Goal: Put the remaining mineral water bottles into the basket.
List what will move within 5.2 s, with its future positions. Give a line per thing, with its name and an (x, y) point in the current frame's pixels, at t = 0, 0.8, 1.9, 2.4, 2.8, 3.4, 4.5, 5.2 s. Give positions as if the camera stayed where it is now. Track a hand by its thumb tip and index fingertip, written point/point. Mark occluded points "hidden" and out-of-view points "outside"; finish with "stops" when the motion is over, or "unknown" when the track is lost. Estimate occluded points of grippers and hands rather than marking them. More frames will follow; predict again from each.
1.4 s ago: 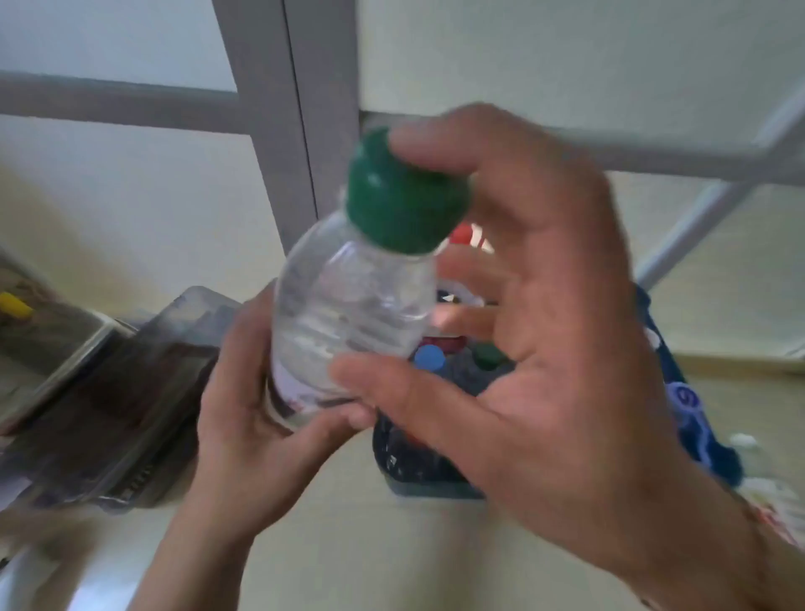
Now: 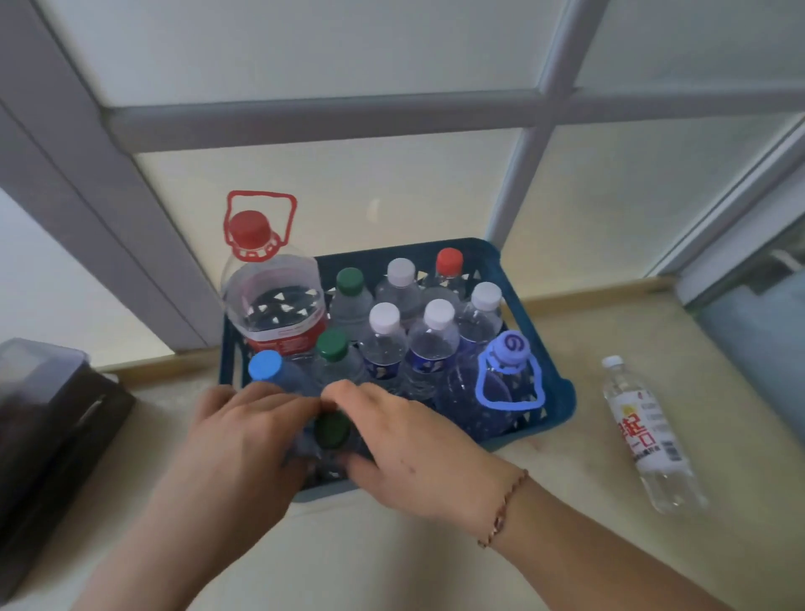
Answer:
clear bottle with green cap: (332, 451) hidden hidden (352, 441) (355, 444) (346, 434) stops
white-capped bottle with red and white label: (649, 435) (659, 427) (654, 304) (417, 411) (404, 428) stops
left hand: (305, 474)/(323, 433) (706, 483)/(645, 408) (592, 401)/(520, 304) (363, 443)/(362, 402) (351, 436)/(358, 409) (326, 378)/(304, 346) (346, 362)/(342, 322) (336, 369)/(332, 325)
right hand: (332, 450)/(317, 402) (618, 380)/(616, 351) (784, 300)/outside (398, 432)/(401, 362) (381, 442)/(372, 383) (425, 319)/(419, 289) (414, 358)/(396, 314) (436, 320)/(423, 288)

